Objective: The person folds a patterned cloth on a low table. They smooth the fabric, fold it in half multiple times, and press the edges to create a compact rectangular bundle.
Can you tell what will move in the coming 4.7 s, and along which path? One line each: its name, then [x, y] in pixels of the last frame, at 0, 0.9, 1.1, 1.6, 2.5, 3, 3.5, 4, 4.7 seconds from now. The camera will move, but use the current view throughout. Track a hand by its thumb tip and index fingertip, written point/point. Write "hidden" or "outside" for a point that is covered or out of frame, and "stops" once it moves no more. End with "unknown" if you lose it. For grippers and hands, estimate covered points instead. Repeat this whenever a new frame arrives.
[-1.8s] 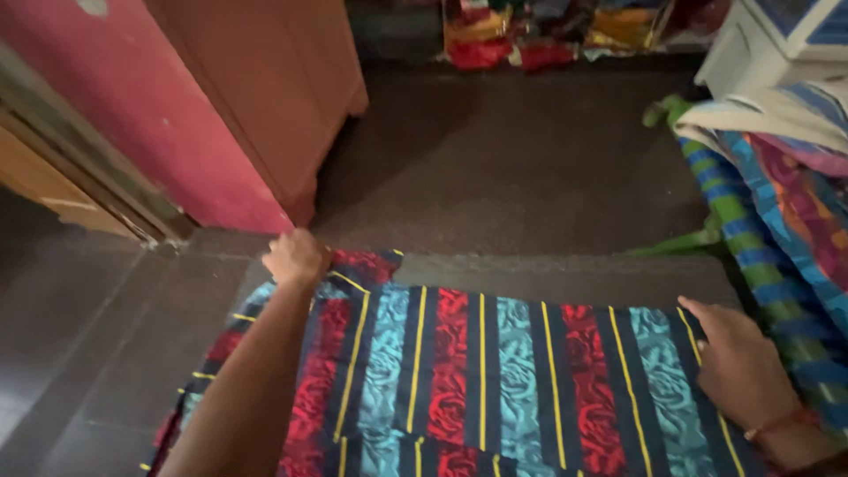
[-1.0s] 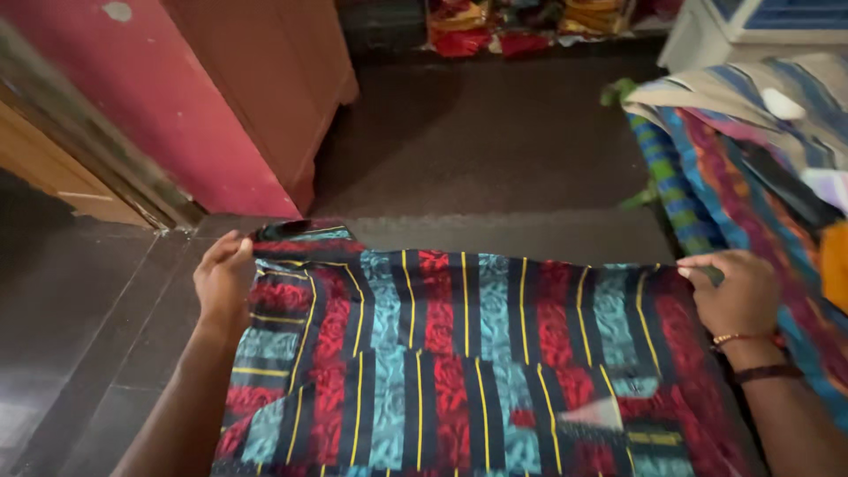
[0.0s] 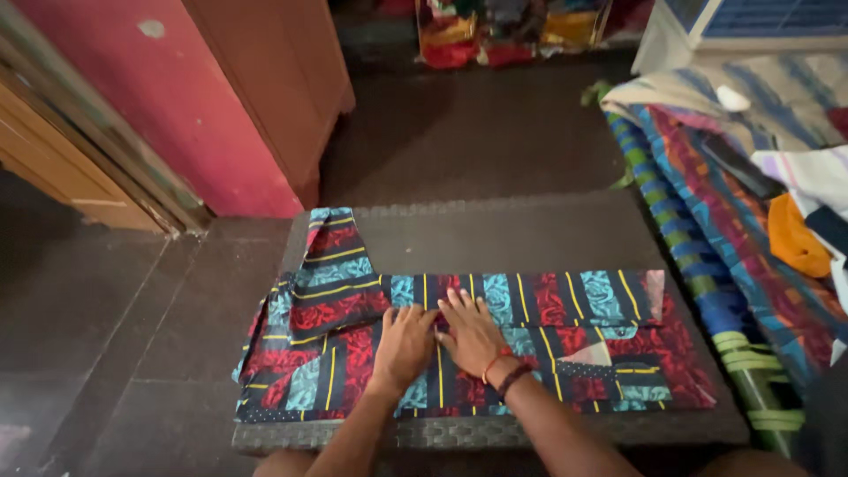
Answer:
striped floral shirt: [466, 344] [463, 331] [454, 329] [434, 339] [474, 335] [469, 347] [478, 341] [471, 330] [461, 336]
left hand: [435, 333]/[436, 313] [395, 282]/[371, 276] [376, 276]/[374, 277] [383, 316]/[374, 322] [387, 368]/[390, 358] [377, 357]/[382, 353] [366, 312]/[356, 304] [362, 289]/[339, 265] [389, 287]/[380, 263]
right hand: [438, 335]/[442, 300] [416, 345]/[417, 317] [415, 346]/[412, 320] [367, 242]/[360, 251] [658, 284]/[664, 267] [660, 313]/[654, 293] [620, 304]/[607, 295] [384, 387]/[378, 337] [403, 321]/[393, 293]

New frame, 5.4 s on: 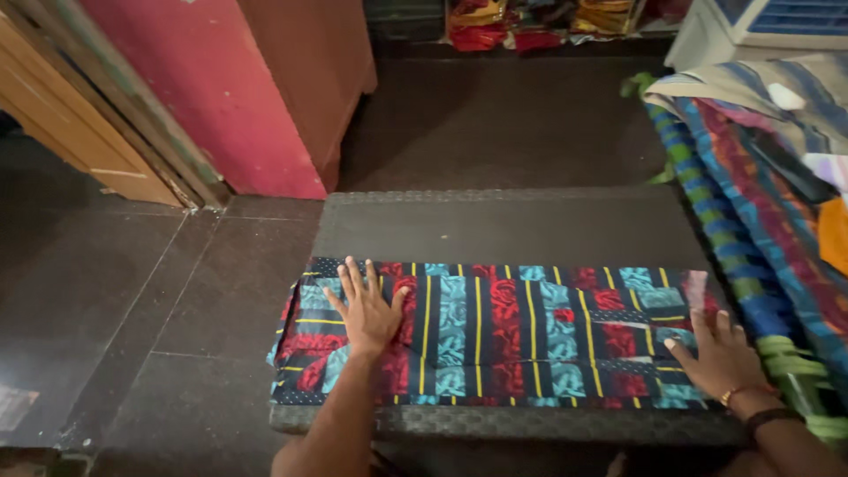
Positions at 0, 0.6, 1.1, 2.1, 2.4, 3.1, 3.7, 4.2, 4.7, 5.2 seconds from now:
striped floral shirt: [490, 334] [501, 336] [504, 341] [477, 347] stops
left hand: [407, 288]/[369, 260] [484, 368]/[460, 319] [498, 402]/[485, 338] [550, 315]/[579, 317] [553, 321]/[580, 336] [563, 340]/[581, 344] [553, 343]/[571, 347] [541, 338]/[547, 334] [559, 342]/[543, 305] [530, 348]/[514, 301]
right hand: [668, 345]/[694, 311] [694, 344]/[749, 335] [687, 345]/[714, 350] [613, 331]/[638, 294] [661, 337]/[668, 323] [632, 346]/[651, 307] [620, 337]/[646, 302] [626, 330]/[645, 294] [598, 345]/[624, 305] [588, 349]/[612, 309]

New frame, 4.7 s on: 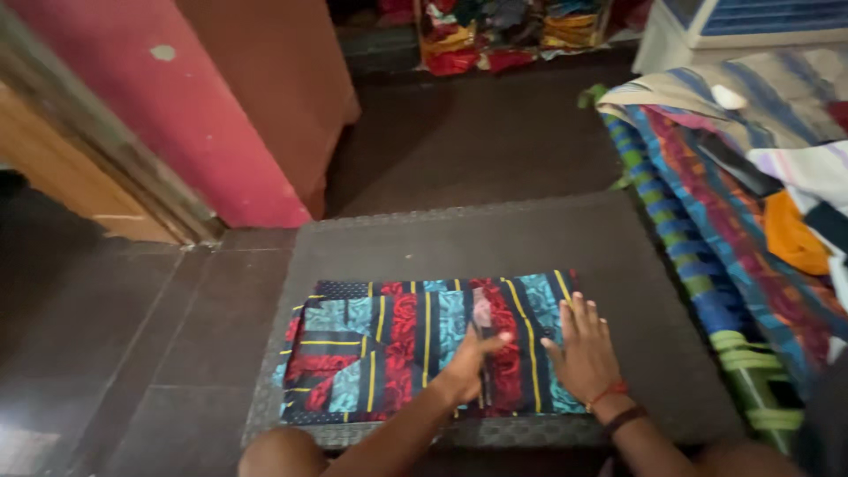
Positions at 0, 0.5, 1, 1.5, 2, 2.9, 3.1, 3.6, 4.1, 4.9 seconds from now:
striped floral shirt: [435, 348] [432, 347] [428, 353] [433, 346] [431, 351] [441, 345] [442, 337] [520, 348] [476, 350] [468, 341]
left hand: [505, 339]/[493, 305] [484, 346]/[470, 303] [535, 372]/[514, 322] [530, 367]/[510, 316] [530, 402]/[515, 343] [433, 448]/[416, 388] [434, 444]/[418, 386] [474, 378]/[462, 346] [466, 341]/[480, 341] [412, 336]/[405, 333]
right hand: [545, 339]/[567, 300] [535, 344]/[556, 305] [542, 337]/[560, 302] [547, 316]/[578, 281] [569, 429]/[609, 375] [568, 352]/[600, 341] [570, 348]/[577, 341] [640, 300]/[647, 269] [502, 368]/[501, 341] [546, 378]/[553, 373]

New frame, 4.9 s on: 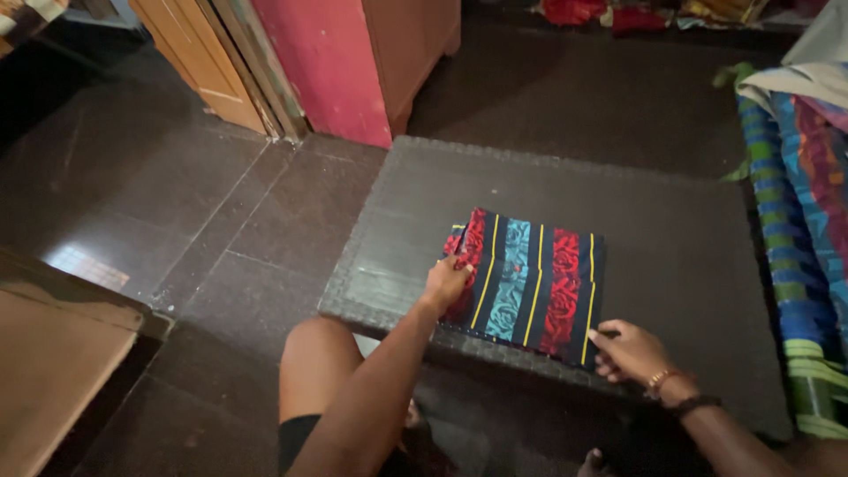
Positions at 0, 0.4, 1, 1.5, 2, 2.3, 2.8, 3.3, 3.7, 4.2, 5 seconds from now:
striped floral shirt: [523, 285] [541, 294] [549, 299] [543, 297] [540, 295] [536, 291] [533, 293] [542, 295] stops
left hand: [471, 266]/[463, 262] [493, 285]/[480, 277] [494, 295]/[484, 267] [535, 307]/[533, 269] [494, 247]/[494, 217] [502, 249]/[491, 230] [504, 259]/[487, 230] [503, 283]/[484, 254] [531, 294]/[510, 255] [527, 276]/[498, 239] [516, 268]/[500, 235]
right hand: [592, 335]/[597, 335] [609, 351]/[636, 370] [619, 353]/[643, 358] [532, 327]/[548, 291] [528, 330]/[544, 299] [518, 329]/[533, 295] [465, 378]/[468, 341] [537, 303]/[533, 291] [528, 321]/[556, 285] [558, 293]/[594, 272] [566, 264]/[597, 240]

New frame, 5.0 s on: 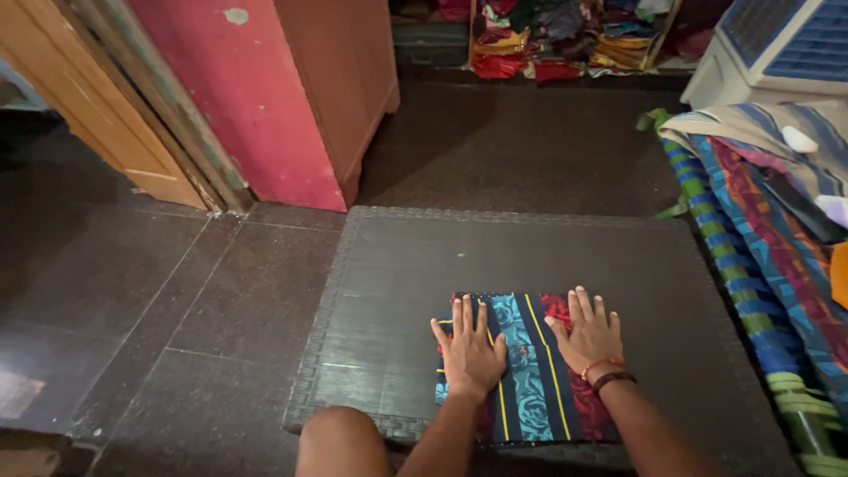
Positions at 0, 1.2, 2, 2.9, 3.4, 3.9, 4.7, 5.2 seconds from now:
striped floral shirt: [530, 364] [532, 375] [534, 372] [529, 369] [543, 383] [543, 386] [552, 282] [516, 254]
left hand: [502, 336]/[479, 302] [462, 451]/[455, 446] [476, 412]/[472, 426] [430, 351]/[483, 344] [481, 419]/[472, 365] [487, 422]/[473, 376] [501, 334]/[485, 294] [358, 320]/[329, 278]
right hand: [549, 320]/[574, 291] [568, 457]/[606, 476] [497, 459]/[496, 386] [583, 315]/[549, 327] [583, 404]/[624, 351] [598, 416]/[598, 380] [600, 330]/[604, 303] [479, 287]/[493, 244]

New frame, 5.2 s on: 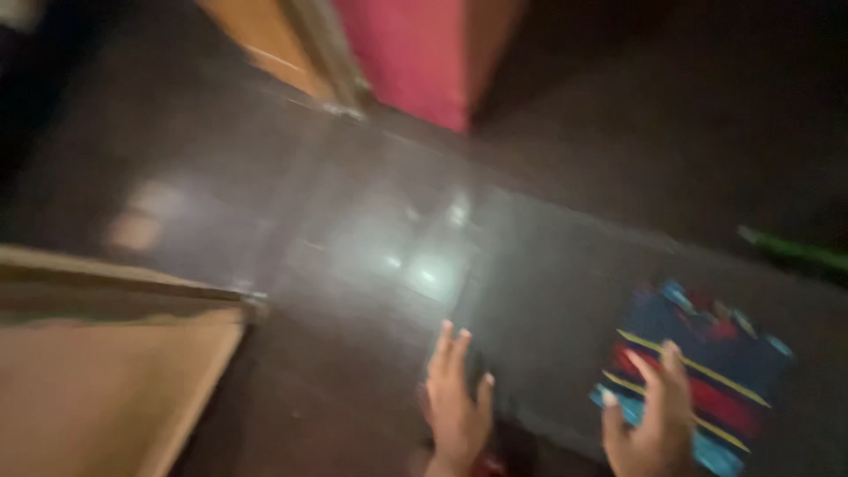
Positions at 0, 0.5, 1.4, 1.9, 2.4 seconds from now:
low dark plastic table: [656, 364] [601, 288] [586, 270] [624, 205] [665, 204]
left hand: [486, 365]/[461, 322] [409, 306]/[394, 265] [419, 319]/[388, 268] [511, 338]/[473, 316] [477, 325]/[473, 324]
right hand: [612, 385]/[638, 348] [558, 365]/[615, 334] [581, 367]/[645, 372] [646, 258]/[671, 231] [523, 332]/[560, 285]

